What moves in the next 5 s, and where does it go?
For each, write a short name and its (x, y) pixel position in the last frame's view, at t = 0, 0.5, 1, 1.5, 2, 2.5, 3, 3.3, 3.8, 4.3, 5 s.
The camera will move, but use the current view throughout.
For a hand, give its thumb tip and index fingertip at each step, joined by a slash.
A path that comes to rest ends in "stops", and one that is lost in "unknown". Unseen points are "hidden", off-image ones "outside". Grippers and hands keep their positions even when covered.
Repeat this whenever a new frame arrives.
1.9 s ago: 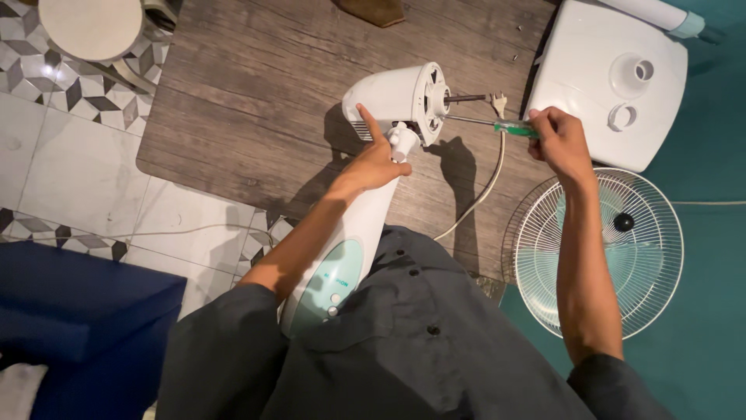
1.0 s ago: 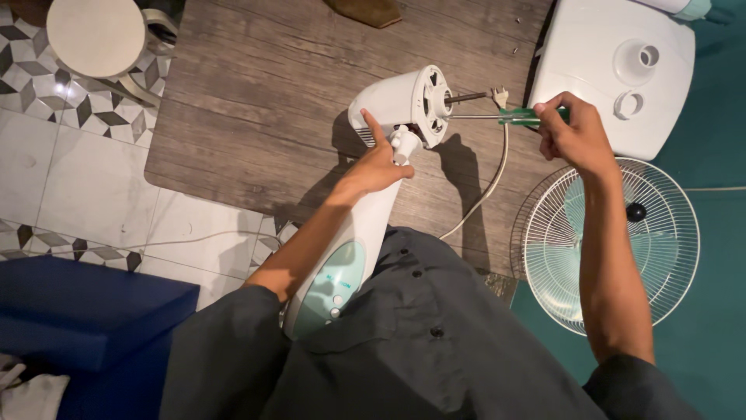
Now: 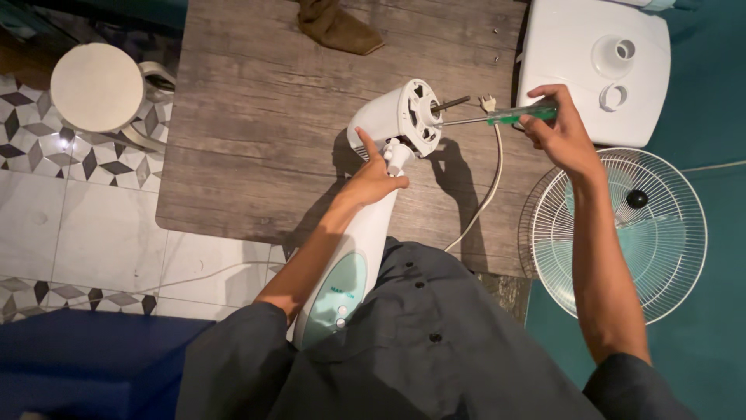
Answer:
green-handled screwdriver: (497, 118) (492, 108) (491, 107) (489, 109) (493, 112) (496, 116) (490, 119) (485, 122) (487, 127) (492, 143) (507, 138)
right hand: (524, 118)/(532, 99) (516, 96)/(522, 93) (516, 99)/(525, 92) (511, 109)/(517, 97) (522, 106)/(527, 104) (522, 113)/(530, 104) (512, 115)/(513, 112) (509, 116)/(508, 121) (512, 114)/(518, 126) (500, 155)/(511, 143) (519, 160)/(520, 146)

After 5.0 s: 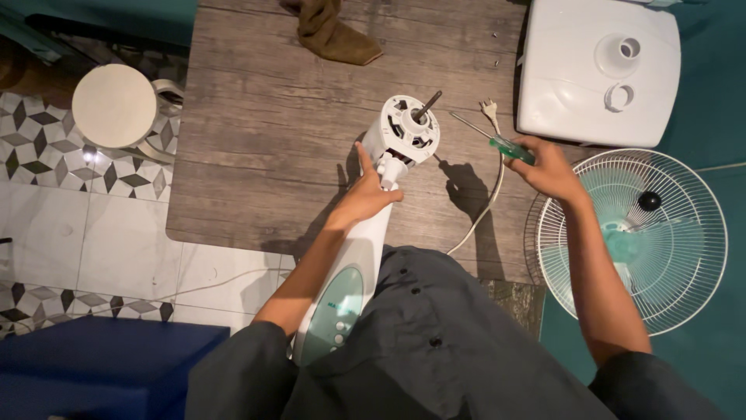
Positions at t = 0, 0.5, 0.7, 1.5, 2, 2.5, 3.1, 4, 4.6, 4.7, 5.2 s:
white fan motor with control column: (373, 211) (373, 212) (374, 213) (373, 181) (395, 175) (393, 170) (384, 173) (392, 162) (393, 161) (392, 159) (400, 146)
green-handled screwdriver: (495, 141) (513, 107) (501, 106) (530, 131) (523, 103) (501, 121) (491, 126) (495, 117) (497, 116) (500, 106) (497, 113)
left hand: (400, 194)/(353, 144) (402, 194)/(353, 138) (400, 196)/(353, 140) (396, 173)/(358, 98) (417, 175)/(404, 93) (413, 177)/(412, 110) (404, 181)/(407, 120) (458, 166)/(435, 105) (459, 169)/(441, 106) (456, 169)/(440, 106) (455, 164)/(439, 104)
right hand: (509, 162)/(510, 148) (540, 106)/(555, 98) (520, 102)/(537, 95) (527, 110)/(517, 123) (508, 119)/(480, 102) (475, 144)/(476, 136) (463, 151)/(467, 147) (461, 155)/(466, 147) (459, 161)/(466, 151) (459, 156)/(465, 145) (462, 149)/(467, 145)

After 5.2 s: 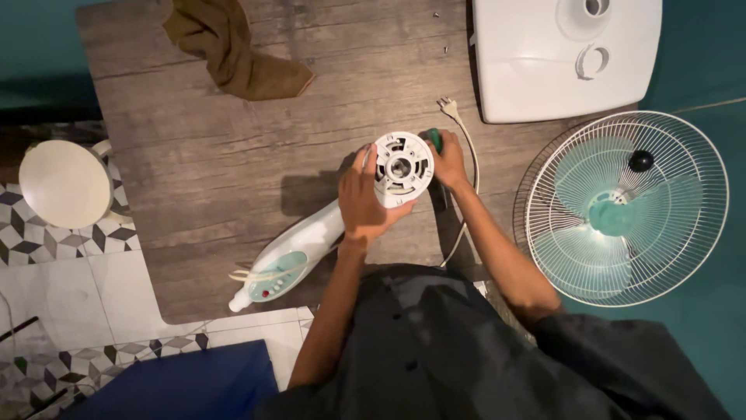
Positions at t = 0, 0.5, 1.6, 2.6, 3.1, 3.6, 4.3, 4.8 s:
white fan motor with control column: (342, 210) (344, 201) (345, 198) (341, 208) (343, 207) (346, 215) (331, 223) (325, 228)
green-handled screwdriver: (441, 161) (409, 119) stops
left hand: (412, 202)/(372, 149) (415, 192)/(375, 148) (415, 191)/(368, 141) (382, 201)/(353, 150) (385, 196)/(356, 161) (389, 201)/(361, 162) (374, 210)/(340, 162) (371, 219)/(336, 164)
right hand: (427, 140)/(433, 132) (431, 91)/(432, 90) (442, 96)/(431, 107) (414, 140)/(408, 127) (415, 137)/(413, 133) (411, 151)/(417, 133) (393, 142)/(392, 138) (426, 118)/(377, 114)

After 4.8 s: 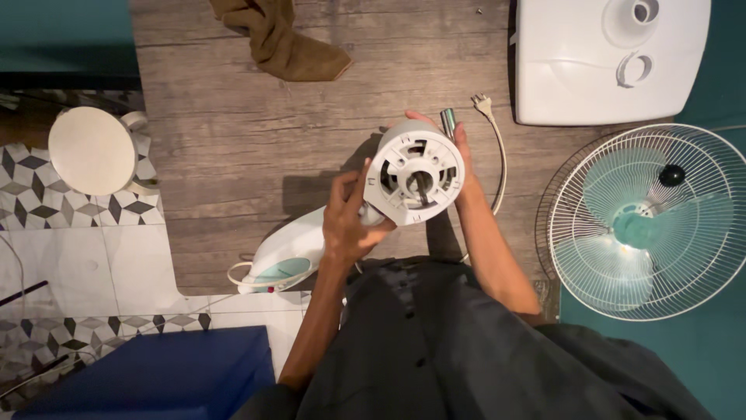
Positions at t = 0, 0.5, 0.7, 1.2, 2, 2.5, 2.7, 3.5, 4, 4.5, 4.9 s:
white fan motor with control column: (347, 224) (348, 227) (350, 228) (362, 234) (357, 237) (354, 239) (355, 240) (362, 237) (351, 221) (341, 213) (348, 217)
left hand: (394, 220)/(368, 161) (413, 236)/(336, 167) (416, 233)/(330, 169) (418, 231)/(362, 166) (421, 234)/(328, 178) (418, 236)/(332, 176) (419, 236)/(335, 176) (422, 242)/(350, 173) (396, 218)/(338, 157) (378, 200)/(322, 159) (383, 207)/(356, 164)
right hand: (461, 125)/(410, 116) (460, 144)/(411, 126) (467, 146)/(423, 123) (476, 139)/(435, 119) (463, 141)/(427, 129) (445, 149)/(414, 142) (443, 148)/(413, 144) (434, 152)/(411, 153) (447, 132)/(433, 134) (435, 159)/(434, 148) (424, 142)/(419, 128)

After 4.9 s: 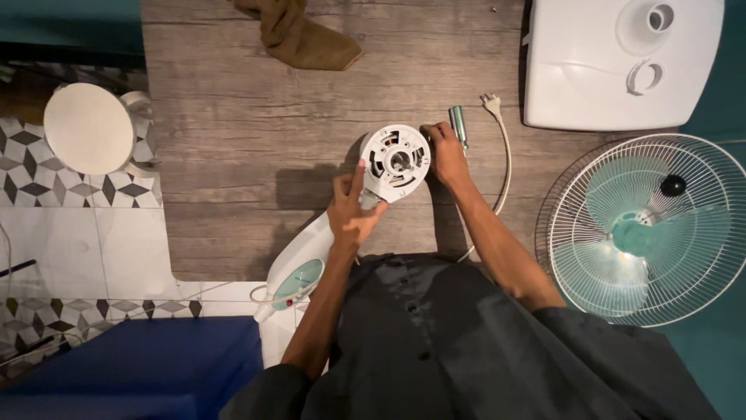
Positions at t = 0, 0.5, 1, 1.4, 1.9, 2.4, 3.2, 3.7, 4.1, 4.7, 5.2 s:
green-handled screwdriver: (463, 142) (463, 142) (463, 142) (463, 142) (463, 142) (463, 142) (463, 142) (453, 144) (466, 140) (452, 226) (419, 253)
small metal screw: (421, 134) (416, 136) (410, 139) (406, 141) (404, 144) (402, 141) hidden hidden hidden hidden hidden
right hand: (428, 142)/(424, 128) (436, 131)/(433, 128) (417, 139)/(413, 135) (413, 140)/(409, 134) (410, 145)/(406, 139) (404, 143)/(413, 133) (403, 142)/(409, 137) (455, 122)/(469, 109) (461, 125)/(474, 111) (477, 140)/(496, 127) (450, 152)/(466, 136)

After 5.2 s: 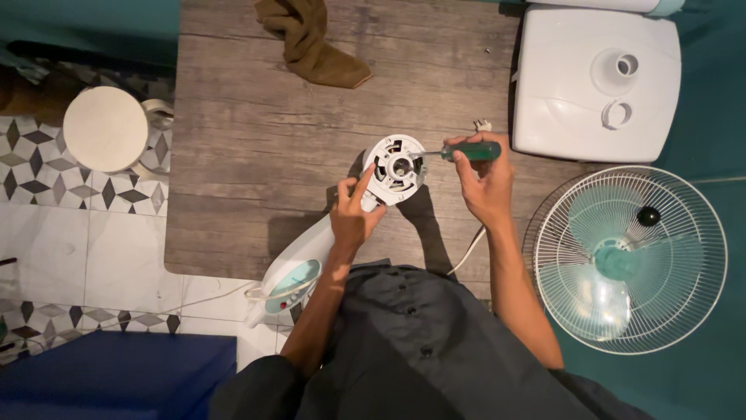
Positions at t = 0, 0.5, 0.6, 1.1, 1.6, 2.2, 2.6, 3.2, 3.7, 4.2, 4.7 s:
green-handled screwdriver: (450, 153) (441, 169) (439, 170) (436, 177) (444, 177) (433, 169) (431, 168) (423, 196) (420, 204) (427, 206) (431, 201)
left hand: (383, 208)/(371, 168) (383, 209)/(372, 169) (383, 209)/(373, 169) (384, 209)/(373, 167) (384, 207)/(373, 165) (386, 207)/(358, 160) (386, 207)/(361, 160) (386, 205)/(360, 159) (388, 204)/(359, 158) (391, 202)/(357, 152) (393, 193)/(354, 139)
right hand: (456, 153)/(471, 139) (451, 153)/(465, 140) (450, 153)/(464, 141) (442, 154)/(464, 139) (451, 152)/(463, 137) (446, 152)/(467, 128) (451, 155)/(471, 133) (450, 162)/(460, 131) (449, 163)/(464, 145) (454, 163)/(472, 148) (455, 170)/(473, 155)

